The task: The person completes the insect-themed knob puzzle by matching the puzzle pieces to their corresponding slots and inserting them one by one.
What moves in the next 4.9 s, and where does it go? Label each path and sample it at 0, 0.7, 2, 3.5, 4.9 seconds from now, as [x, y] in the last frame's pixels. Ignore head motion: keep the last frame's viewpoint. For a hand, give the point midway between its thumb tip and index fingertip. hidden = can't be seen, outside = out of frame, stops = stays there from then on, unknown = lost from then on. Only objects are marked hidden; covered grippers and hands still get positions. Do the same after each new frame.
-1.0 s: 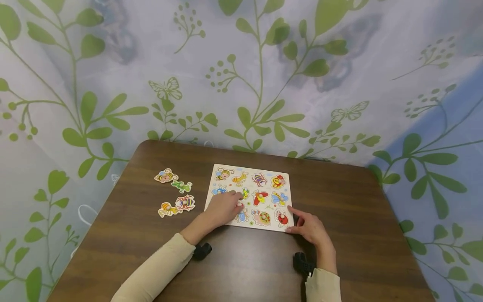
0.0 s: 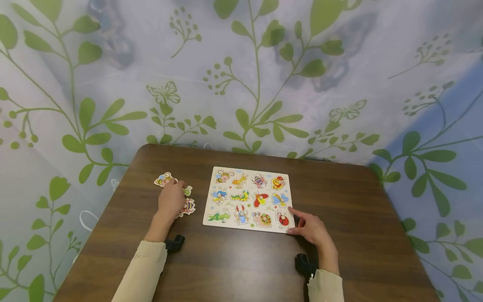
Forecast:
green grasshopper puzzle piece: [186, 191] [213, 205] [223, 215] [219, 217] hidden
striped spider puzzle piece: [187, 206] [187, 206] [187, 206] [196, 198] [259, 181]
left hand: [186, 190] [217, 207] [223, 216] [197, 200] [261, 180]

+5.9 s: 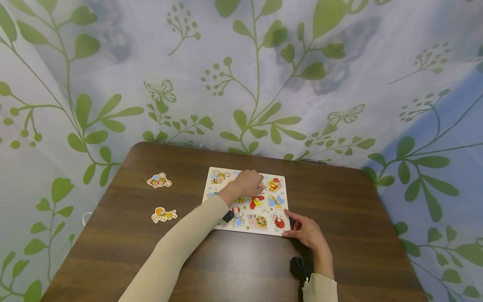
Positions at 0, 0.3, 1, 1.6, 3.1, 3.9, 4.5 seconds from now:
blue-winged bee puzzle piece: [158, 180] [158, 180] [158, 180] [158, 180] [162, 182] [194, 171] [222, 175]
left hand: [263, 187] [261, 183] [261, 183] [262, 183] [163, 180] [195, 172] [221, 176]

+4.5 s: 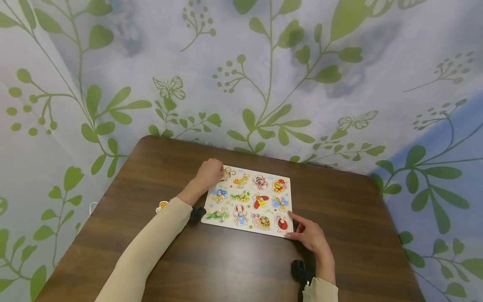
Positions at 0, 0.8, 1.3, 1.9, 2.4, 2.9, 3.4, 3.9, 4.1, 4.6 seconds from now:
yellow-orange ant puzzle piece: [162, 206] [162, 206] [162, 206] [162, 206] [171, 214] [189, 203] [222, 186] [241, 180] [243, 179] [245, 180]
left hand: [226, 174] [229, 176] [228, 176] [189, 194] [166, 208] [184, 203] [221, 188] [238, 180] [241, 179] [243, 181]

